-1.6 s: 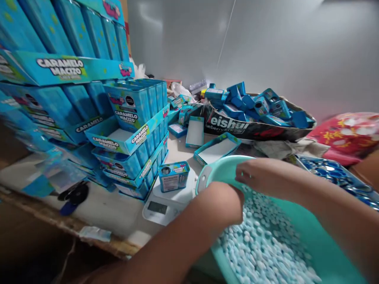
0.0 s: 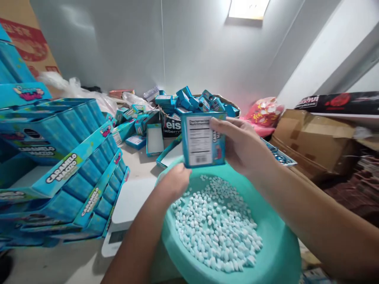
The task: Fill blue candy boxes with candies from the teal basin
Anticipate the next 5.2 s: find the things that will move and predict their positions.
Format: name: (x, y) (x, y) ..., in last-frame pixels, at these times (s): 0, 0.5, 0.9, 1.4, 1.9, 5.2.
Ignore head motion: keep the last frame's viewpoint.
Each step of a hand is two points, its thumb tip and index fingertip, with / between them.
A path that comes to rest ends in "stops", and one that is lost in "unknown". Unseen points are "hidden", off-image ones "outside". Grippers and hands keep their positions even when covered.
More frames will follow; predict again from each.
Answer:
blue candy box: (203, 140) (187, 160) (185, 157) (185, 157) (187, 155) (135, 190)
right hand: (206, 124)/(201, 127) (196, 166)/(181, 161) (196, 170)/(182, 153) (189, 181)/(190, 132) (195, 178)/(191, 145) unknown

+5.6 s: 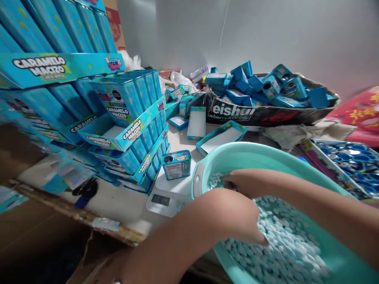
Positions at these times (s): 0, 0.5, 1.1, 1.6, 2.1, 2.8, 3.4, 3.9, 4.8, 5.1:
blue candy box: (176, 165) (176, 165) (227, 126) (267, 191) (252, 159) (242, 132) (264, 126) (268, 124) stops
left hand: (273, 246)/(247, 225) (261, 231)/(240, 212) (246, 168)/(238, 165) (231, 135)/(246, 138) (242, 133)/(248, 137) (209, 124)/(228, 122) (237, 145)/(240, 128) (237, 145)/(237, 128) (238, 142)/(242, 132) (239, 143)/(243, 130)
right hand: (239, 194)/(231, 195) (224, 164)/(223, 170) (233, 136)/(233, 110) (277, 170)/(275, 161) (251, 134)/(259, 120) (270, 121)/(262, 122) (291, 115)/(282, 108) (302, 113)/(290, 107) (300, 113)/(287, 108) (298, 114)/(285, 108)

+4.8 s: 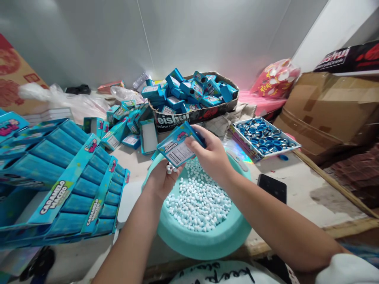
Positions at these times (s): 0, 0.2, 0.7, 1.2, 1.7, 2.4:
blue candy box: (180, 145) (178, 146) (181, 146) (183, 143) (182, 144) (106, 184)
left hand: (174, 157)/(175, 146) (174, 158)/(175, 145) (173, 153)/(173, 144) (173, 156)/(174, 147) (156, 145)/(176, 143) (120, 181)/(106, 176)
right hand: (186, 139)/(185, 132) (185, 140)/(183, 132) (186, 138)/(185, 132) (189, 136)/(187, 130) (189, 134)/(187, 131) (171, 161)/(169, 161)

